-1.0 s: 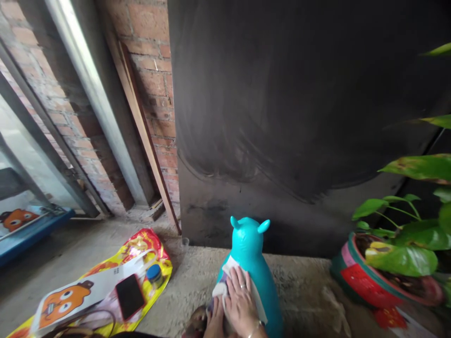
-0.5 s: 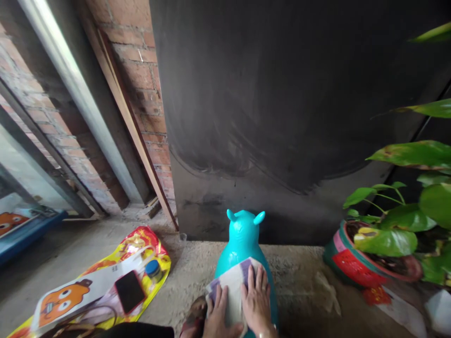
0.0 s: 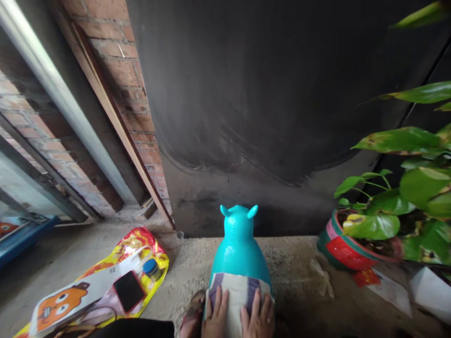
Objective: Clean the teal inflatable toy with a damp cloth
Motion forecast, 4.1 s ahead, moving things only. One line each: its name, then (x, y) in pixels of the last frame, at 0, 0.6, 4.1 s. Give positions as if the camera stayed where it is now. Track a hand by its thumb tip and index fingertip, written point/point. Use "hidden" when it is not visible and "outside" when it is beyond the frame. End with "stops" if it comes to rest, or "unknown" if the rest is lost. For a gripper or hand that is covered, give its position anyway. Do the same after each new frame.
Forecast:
white and purple striped cloth: (238, 300) (238, 301) (236, 268)
left hand: (233, 336)/(225, 294) (233, 296)/(241, 275) (232, 261)/(221, 252)
right hand: (245, 300)/(258, 286) (251, 299)/(248, 298) (227, 280)/(233, 263)

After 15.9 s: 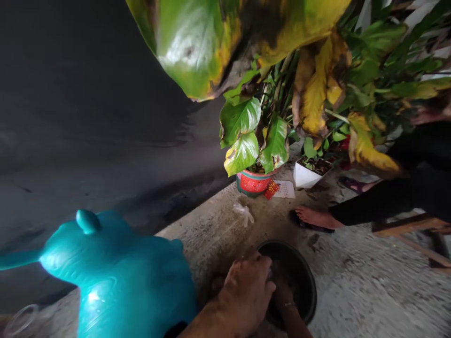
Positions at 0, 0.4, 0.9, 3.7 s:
white and purple striped cloth: hidden (291, 284) (298, 294) (301, 286)
left hand: (272, 285)/(276, 268) (289, 290)/(284, 268) (285, 260)/(299, 280) (310, 288)/(311, 289)
right hand: (272, 285)/(270, 277) (300, 286)/(291, 271) (313, 307)/(302, 289) (325, 268)/(295, 247)

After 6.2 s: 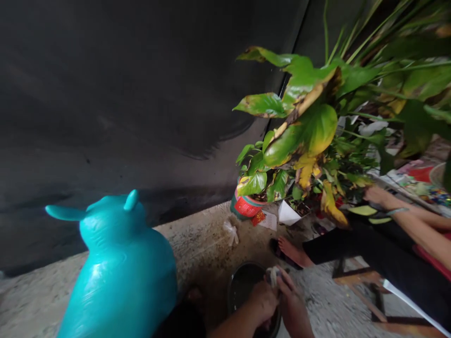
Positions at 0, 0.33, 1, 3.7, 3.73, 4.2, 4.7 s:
white and purple striped cloth: hidden (267, 259) outside outside outside (90, 279) (108, 317)

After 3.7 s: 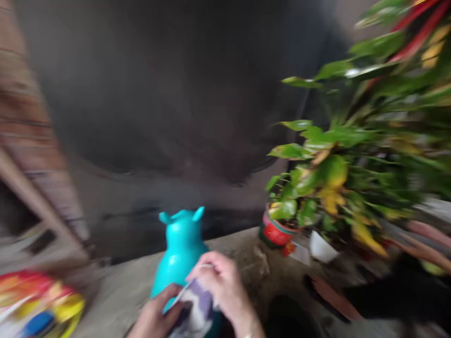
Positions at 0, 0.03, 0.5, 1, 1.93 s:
white and purple striped cloth: (195, 308) (198, 306) (194, 252) (182, 297) (184, 294)
left hand: (181, 303)/(183, 305) (181, 303)/(183, 305) (148, 276)/(159, 272) (150, 332)/(157, 309) (178, 291)/(171, 276)
right hand: (196, 270)/(193, 276) (201, 266)/(196, 274) (224, 233)/(224, 236) (208, 302)/(206, 291) (188, 286)/(194, 268)

